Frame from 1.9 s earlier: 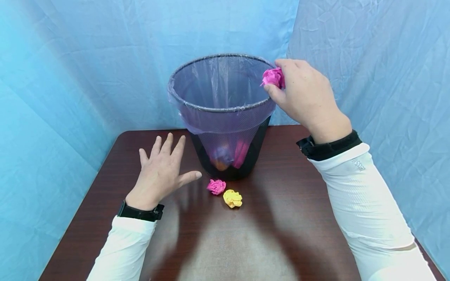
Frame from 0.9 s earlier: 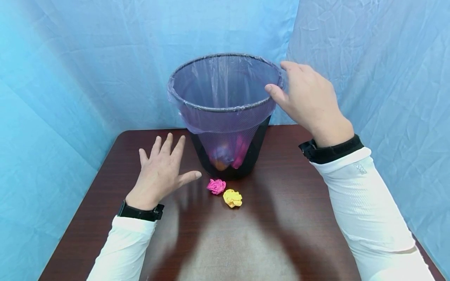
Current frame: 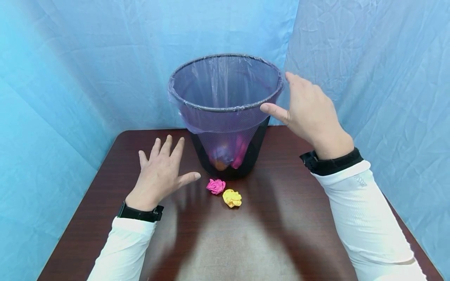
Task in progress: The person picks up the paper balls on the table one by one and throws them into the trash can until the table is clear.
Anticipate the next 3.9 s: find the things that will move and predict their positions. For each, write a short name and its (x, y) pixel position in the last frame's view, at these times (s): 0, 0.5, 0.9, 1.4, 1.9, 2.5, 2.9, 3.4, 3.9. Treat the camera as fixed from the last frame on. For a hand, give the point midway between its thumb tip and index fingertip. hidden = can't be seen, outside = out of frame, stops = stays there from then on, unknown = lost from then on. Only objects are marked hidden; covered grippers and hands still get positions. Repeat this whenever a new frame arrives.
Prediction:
right hand: (275, 88) (275, 100) (274, 108) (272, 118) (270, 126) (268, 136) (267, 141) unknown

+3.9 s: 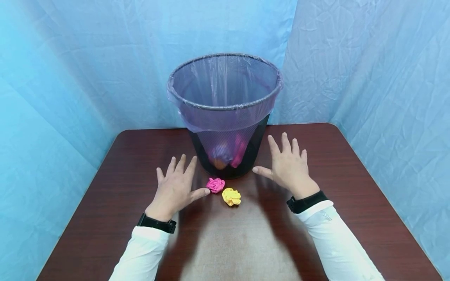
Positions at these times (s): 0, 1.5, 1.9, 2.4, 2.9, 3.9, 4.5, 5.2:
pink crumpled paper ball: (216, 185) (216, 185) (219, 184) (219, 185) (218, 187) (214, 189) (210, 187) (199, 170)
left hand: (204, 173) (218, 182) (220, 183) (220, 186) (221, 188) (215, 190) (210, 187) (201, 171)

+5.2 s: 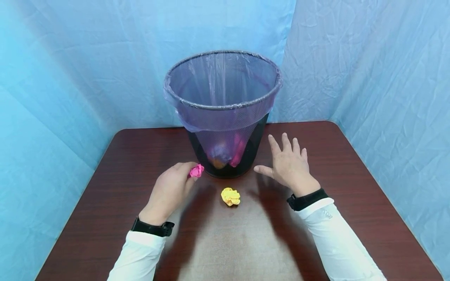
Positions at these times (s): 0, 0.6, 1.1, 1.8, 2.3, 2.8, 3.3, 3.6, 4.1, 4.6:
pink crumpled paper ball: (197, 171) (188, 155) (181, 144) (171, 127) (163, 116) (164, 101) (175, 89) (182, 85) (190, 82) (196, 82)
left hand: (199, 171) (191, 157) (184, 144) (175, 129) (167, 117) (169, 103) (180, 91) (187, 88) (195, 84) (200, 82)

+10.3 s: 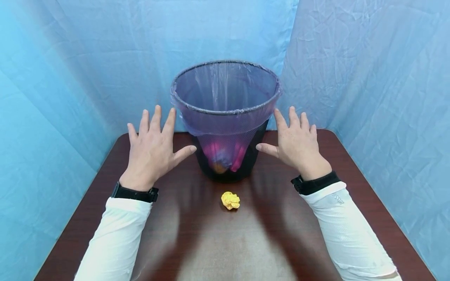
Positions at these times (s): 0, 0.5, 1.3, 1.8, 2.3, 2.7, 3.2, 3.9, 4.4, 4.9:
left hand: (186, 128) (186, 138) (190, 150) unknown

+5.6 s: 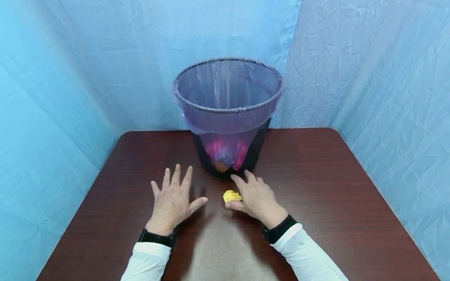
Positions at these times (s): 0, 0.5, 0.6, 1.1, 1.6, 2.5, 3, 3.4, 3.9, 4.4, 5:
yellow crumpled paper ball: (232, 197) (232, 197) (232, 197) (229, 200) (229, 201) (230, 198) (233, 193) (237, 186) (243, 175) (248, 164) (260, 152)
right hand: (231, 189) (225, 196) (225, 197) (226, 200) (228, 202) (230, 199) (231, 193) (234, 187) (241, 176) (245, 166) (257, 153)

